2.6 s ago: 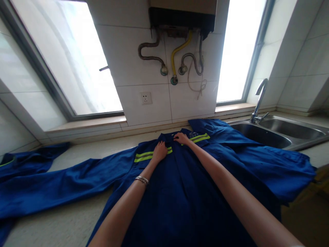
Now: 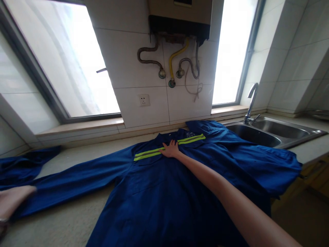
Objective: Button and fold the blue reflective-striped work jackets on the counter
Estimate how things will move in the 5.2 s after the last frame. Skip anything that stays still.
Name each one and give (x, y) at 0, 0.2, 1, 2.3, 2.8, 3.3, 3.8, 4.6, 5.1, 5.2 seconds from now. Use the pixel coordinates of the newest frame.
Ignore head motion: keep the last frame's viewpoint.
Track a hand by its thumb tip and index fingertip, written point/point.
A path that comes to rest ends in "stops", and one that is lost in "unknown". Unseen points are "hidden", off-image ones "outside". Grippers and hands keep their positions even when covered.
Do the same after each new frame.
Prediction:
right hand: (159, 150)/(164, 143) (159, 150)/(164, 143) (160, 149)/(163, 143) (207, 126)/(207, 126) (185, 128)/(186, 128) (187, 125)/(187, 123) (218, 129)/(218, 129) (182, 127)/(184, 128) (180, 127)/(183, 128) (180, 126)/(182, 127)

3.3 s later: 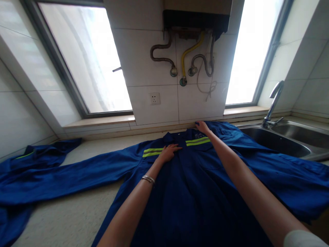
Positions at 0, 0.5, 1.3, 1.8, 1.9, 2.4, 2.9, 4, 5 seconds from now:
blue work jacket with reflective chest stripes: (186, 185) (185, 185) (186, 186) (186, 183) (187, 182) (186, 179) (185, 177) (182, 184) (187, 188)
left hand: (171, 155)/(181, 148) (171, 154)/(181, 147) (171, 151)/(178, 143) (166, 135)/(166, 137) (169, 133)/(168, 135) (169, 128)/(171, 128) (169, 120)/(166, 121) (174, 144)/(170, 139) (186, 162)/(186, 156)
right hand: (198, 125)/(198, 123) (232, 131)/(232, 131) (192, 127)/(194, 128) (190, 127)/(193, 128) (190, 125)/(192, 127) (195, 121)/(190, 116) (192, 119)/(190, 116) (178, 144)/(183, 138) (191, 136)/(187, 138)

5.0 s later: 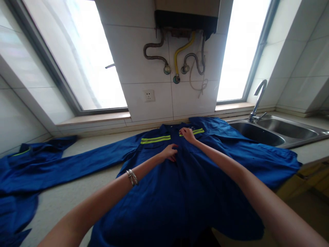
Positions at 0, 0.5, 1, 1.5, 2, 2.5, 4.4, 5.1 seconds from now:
blue work jacket with reflective chest stripes: (179, 175) (182, 178) (181, 178) (178, 182) (178, 184) (176, 183) hidden (176, 176)
left hand: (178, 153)/(178, 148) (190, 177)/(191, 176) (200, 210)/(201, 203) outside/(196, 240) (138, 153)/(136, 148) (131, 151)/(126, 152) unknown
right hand: (183, 130)/(179, 132) (248, 174)/(244, 176) (264, 220)/(250, 205) (263, 222)/(251, 218) (250, 216)/(248, 216) (182, 154)/(184, 144) (183, 148)/(184, 142) (183, 148)/(184, 142)

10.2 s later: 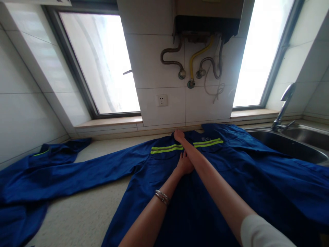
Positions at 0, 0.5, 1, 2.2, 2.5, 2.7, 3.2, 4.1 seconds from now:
left hand: (197, 163)/(196, 153) (196, 161)/(193, 152) (197, 161)/(190, 152) (180, 145)/(180, 146) (181, 145)/(182, 145) (180, 144)/(181, 144) (182, 140)/(182, 140) (183, 139)/(184, 140)
right hand: (176, 132)/(176, 132) (166, 142)/(167, 139) (175, 135)/(173, 134) (190, 140)/(188, 139) (193, 138)/(191, 137) (193, 138)/(191, 137) (187, 138)/(185, 137) (186, 140)/(184, 139)

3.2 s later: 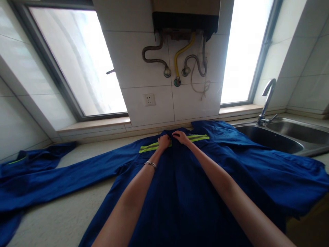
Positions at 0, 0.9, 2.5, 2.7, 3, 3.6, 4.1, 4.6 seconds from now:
blue work jacket with reflective chest stripes: (177, 183) (176, 183) (177, 186) (178, 187) (178, 190) stops
right hand: (173, 137)/(171, 136) (173, 139)/(171, 138) (176, 143)/(173, 137) (177, 141)/(174, 137) (178, 141)/(175, 140) (177, 156)/(172, 155) (177, 176)/(170, 171) outside

